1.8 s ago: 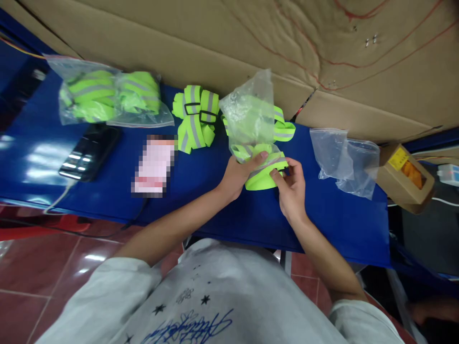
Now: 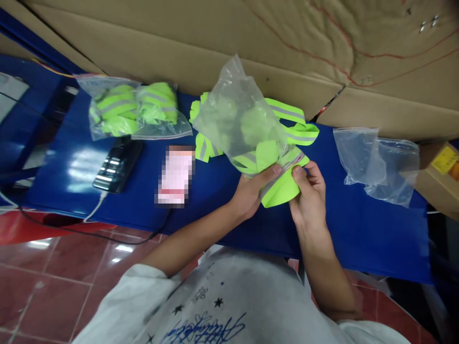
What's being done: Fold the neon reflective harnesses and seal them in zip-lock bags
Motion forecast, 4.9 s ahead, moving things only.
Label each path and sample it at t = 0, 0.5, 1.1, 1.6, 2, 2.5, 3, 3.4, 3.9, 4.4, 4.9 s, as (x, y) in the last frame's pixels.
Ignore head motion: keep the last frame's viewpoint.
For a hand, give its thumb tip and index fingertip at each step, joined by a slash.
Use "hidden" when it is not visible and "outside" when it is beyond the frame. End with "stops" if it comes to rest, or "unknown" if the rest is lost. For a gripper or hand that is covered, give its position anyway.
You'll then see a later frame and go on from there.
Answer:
neon reflective harness: (275, 173) (288, 170) (278, 169) (285, 176) (279, 170) (279, 173) (278, 173) (275, 167) (271, 162) (263, 158) (267, 163)
clear zip-lock bag: (242, 120) (265, 150) (260, 161) (267, 140) (262, 143) (266, 151) (268, 153) (263, 149) (257, 138) (260, 150) (268, 154)
left hand: (283, 167)/(280, 151) (290, 193)/(300, 172) (278, 171)/(281, 170) (292, 188)/(285, 164) (290, 177)/(278, 153) (295, 184)/(290, 167) (286, 176)/(288, 162) (286, 171)/(285, 158) (287, 175)/(280, 157) (285, 171)/(282, 160) (288, 183)/(293, 178)
right hand: (294, 168)/(297, 168) (293, 195)/(294, 192) (275, 193)/(269, 188) (302, 182)/(319, 176) (303, 183)/(305, 171) (298, 180)/(305, 181) (284, 199)/(299, 181) (288, 186)/(296, 170) (287, 180)/(298, 175) (285, 183)/(287, 163) (273, 197)/(265, 188)

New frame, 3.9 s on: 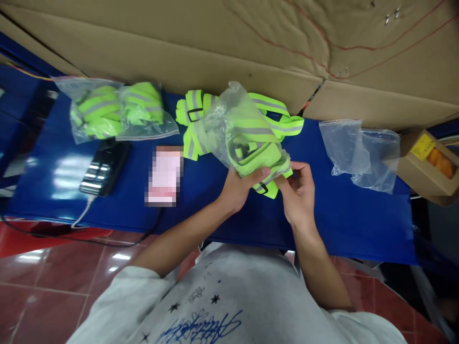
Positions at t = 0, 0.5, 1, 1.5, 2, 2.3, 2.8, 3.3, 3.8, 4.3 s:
neon reflective harness: (257, 156) (250, 152) (254, 157) (259, 155) (259, 155) (262, 161) (263, 163) (265, 160) (256, 168) (252, 186)
clear zip-lock bag: (242, 133) (246, 144) (255, 149) (259, 150) (258, 148) (261, 154) (263, 159) (267, 159) (256, 168) (255, 189)
left hand: (272, 166)/(267, 151) (270, 163)/(268, 154) (275, 176)/(281, 171) (276, 172)/(279, 167) (272, 163)/(282, 158) (272, 166)/(284, 164) (277, 173)/(287, 172) (280, 190)/(290, 184) (256, 198)/(255, 205) (274, 226)/(270, 219)
right hand: (274, 173)/(286, 168) (272, 175)/(274, 156) (261, 190)/(254, 182) (254, 207)/(254, 174) (262, 206)/(257, 186) (261, 213)/(259, 190) (254, 220)/(252, 196) (248, 202)/(252, 188) (260, 219)/(251, 190) (263, 219)/(260, 218)

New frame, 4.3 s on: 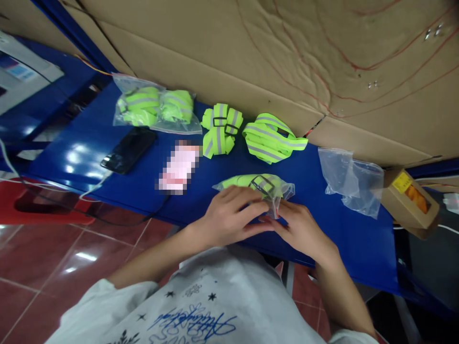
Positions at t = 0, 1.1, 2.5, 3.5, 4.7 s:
neon reflective harness: (257, 186) (278, 194) (266, 200) (266, 208) (262, 212)
clear zip-lock bag: (258, 189) (280, 194) (267, 196) (266, 204) (262, 210)
left hand: (272, 222)/(268, 216) (274, 228)/(284, 175) (272, 166)/(274, 175) (275, 184)/(278, 183) (275, 186)/(275, 182)
right hand: (262, 217)/(258, 217) (298, 201)/(302, 191) (293, 183)/(296, 187) (284, 188)/(285, 190) (278, 193)/(279, 188)

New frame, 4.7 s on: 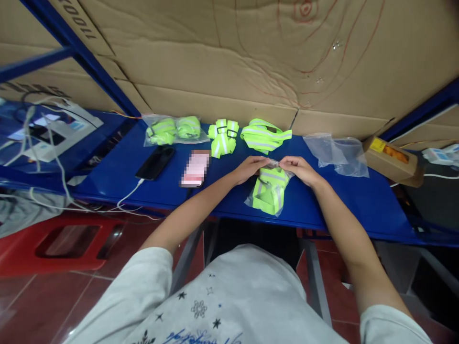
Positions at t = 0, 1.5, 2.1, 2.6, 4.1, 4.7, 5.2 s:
neon reflective harness: (270, 191) (270, 195) (269, 197) (227, 118) (180, 123) stops
clear zip-lock bag: (269, 189) (269, 194) (268, 195) (230, 117) (182, 124) stops
neon reflective harness: (264, 136) (264, 136) (264, 136) (264, 136) (263, 147) (263, 154) (277, 161)
left hand: (274, 162)/(274, 166) (275, 167)/(270, 169) (277, 167)/(272, 169) (225, 131)/(224, 108) (262, 169)/(264, 163) (263, 163)/(267, 156) (265, 169)/(269, 151)
right hand: (277, 166)/(279, 170) (274, 169)/(276, 172) (275, 170)/(278, 173) (291, 152)/(291, 159) (285, 159)/(277, 149) (279, 165)/(277, 144) (277, 156)/(293, 143)

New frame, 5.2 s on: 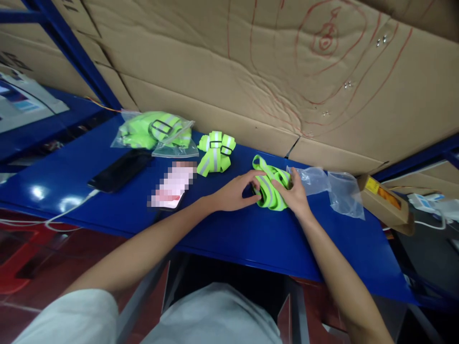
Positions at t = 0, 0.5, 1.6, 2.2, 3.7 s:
neon reflective harness: (272, 185) (268, 237) (264, 242) (257, 235) (261, 239)
left hand: (259, 197)/(266, 177) (257, 197)/(261, 172) (257, 188)/(259, 179) (255, 221)/(262, 199) (258, 205)/(261, 198)
right hand: (273, 181)/(290, 168) (287, 225)/(275, 213) (269, 192)/(269, 180) (261, 216)/(260, 195) (260, 211)/(262, 198)

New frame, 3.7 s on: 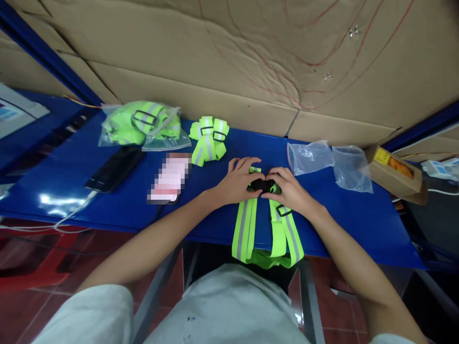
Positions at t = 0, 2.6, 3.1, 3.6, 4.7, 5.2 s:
neon reflective harness: (265, 222) hidden hidden (271, 262) (272, 225) (272, 228)

